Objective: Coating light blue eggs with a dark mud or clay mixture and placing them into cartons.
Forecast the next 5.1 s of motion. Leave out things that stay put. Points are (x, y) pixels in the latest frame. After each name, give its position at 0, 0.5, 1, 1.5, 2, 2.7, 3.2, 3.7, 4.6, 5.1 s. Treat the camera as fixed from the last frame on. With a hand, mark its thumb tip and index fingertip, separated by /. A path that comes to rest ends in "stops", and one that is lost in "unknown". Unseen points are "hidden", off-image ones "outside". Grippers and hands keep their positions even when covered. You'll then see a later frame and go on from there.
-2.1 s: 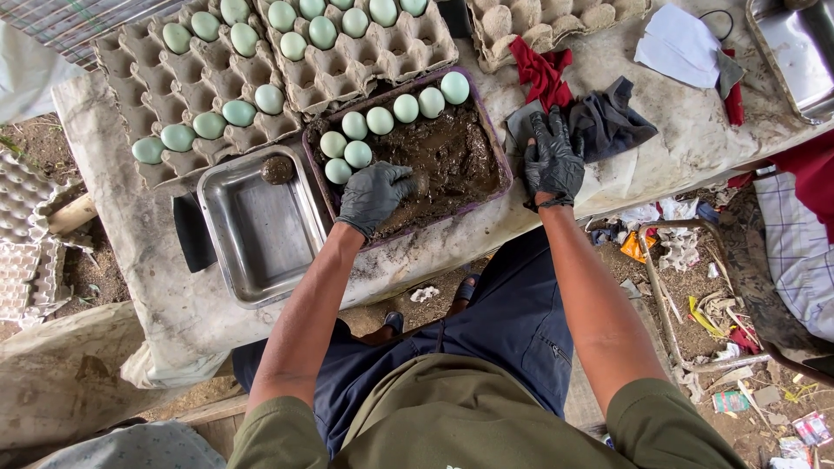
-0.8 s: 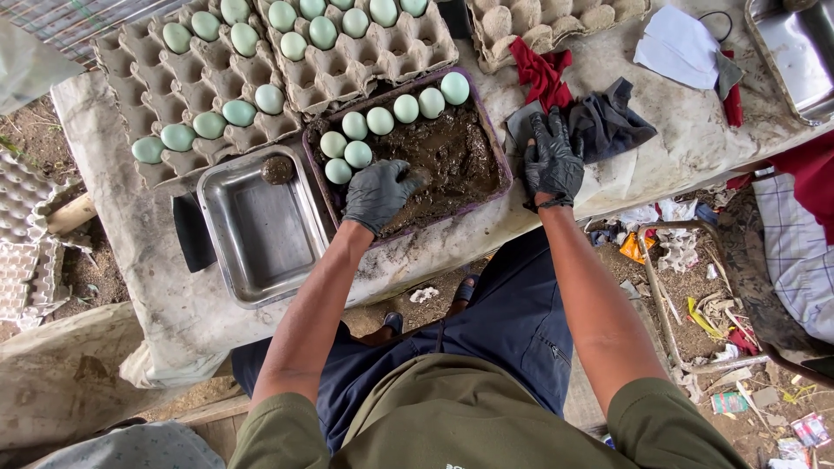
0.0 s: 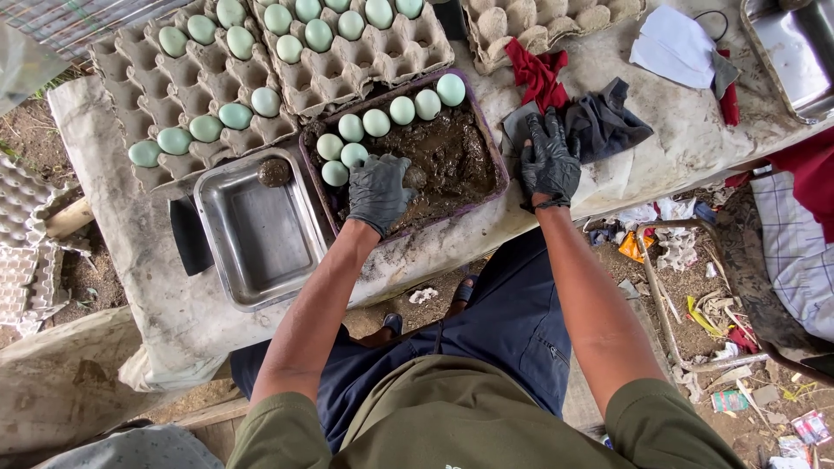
mud-coated egg: (413, 177) (406, 169) (407, 174) (412, 178) (416, 175) (410, 180) (408, 180) (400, 184) (398, 186) (412, 179)
left hand: (412, 193)/(405, 164) (400, 172)/(404, 150) (407, 191)/(397, 158) (417, 196)/(408, 163) (421, 188)/(416, 172) (409, 186)/(401, 168) (398, 190)/(390, 168) (405, 185)/(398, 172) (380, 190)/(376, 186) (410, 186)/(404, 169)

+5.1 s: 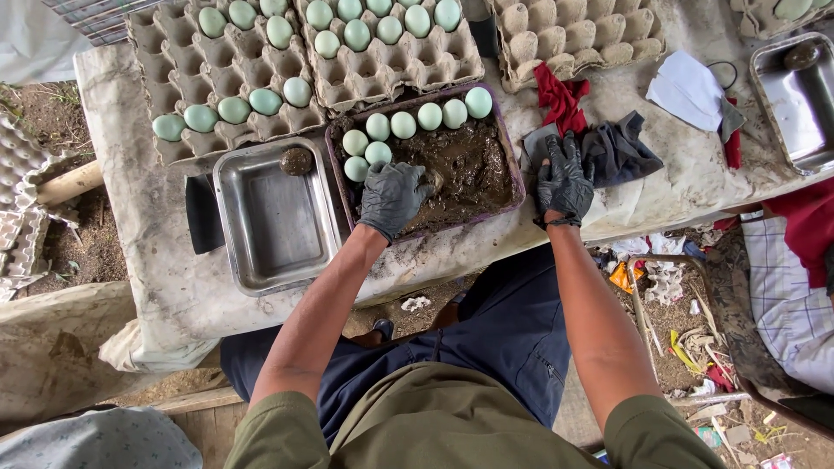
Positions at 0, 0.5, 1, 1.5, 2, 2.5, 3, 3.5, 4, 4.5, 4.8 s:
left hand: (428, 189)/(423, 172) (444, 198)/(424, 172) (430, 174)/(426, 166) (438, 178)/(425, 169) (423, 198)/(419, 169) (429, 181)/(428, 168) (447, 196)/(440, 163) (450, 202)/(429, 174) (433, 200)/(430, 175) (439, 187)/(428, 175) (430, 190)/(417, 188)

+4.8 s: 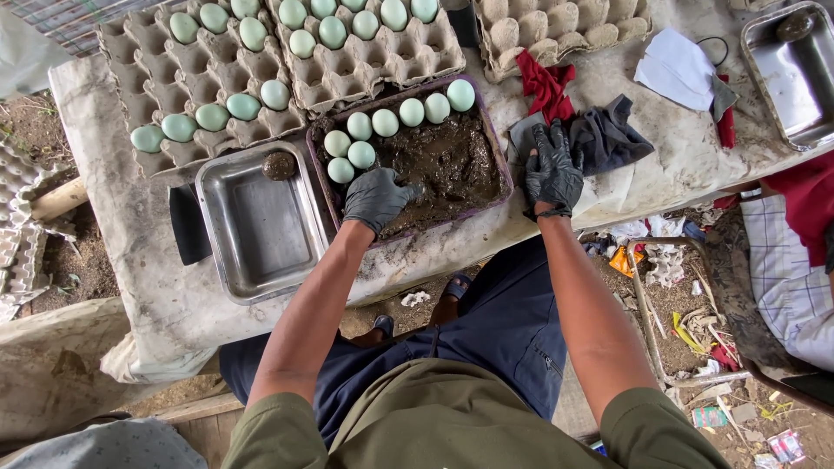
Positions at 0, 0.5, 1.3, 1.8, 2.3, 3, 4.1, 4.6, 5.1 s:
left hand: (417, 187)/(405, 185) (413, 184)/(405, 170) (426, 188)/(412, 161) (422, 189)/(418, 164) (414, 172)/(412, 168) (430, 181)/(425, 166) (434, 184)/(435, 151) (408, 165)/(405, 162) (421, 186)/(411, 166)

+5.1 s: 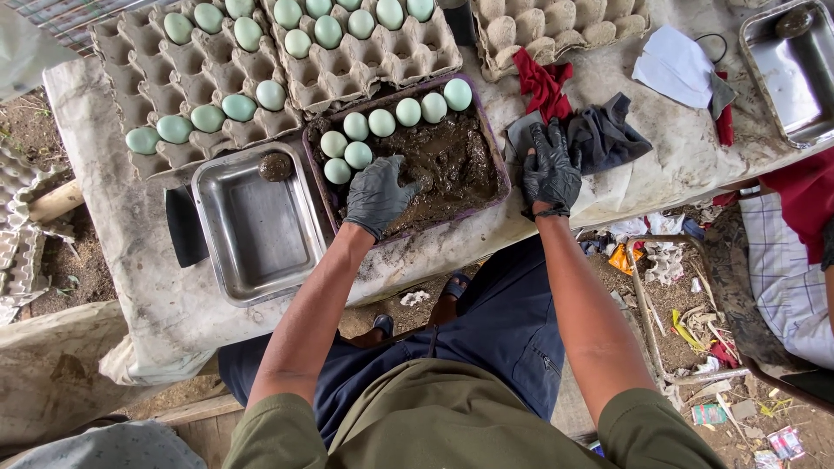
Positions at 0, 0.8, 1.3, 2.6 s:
mud-coated egg: (414, 172) (426, 187) (398, 184) (273, 197)
left hand: (417, 189)/(407, 169) (435, 206)/(420, 170) (425, 198)/(406, 160) (290, 207)/(253, 181)

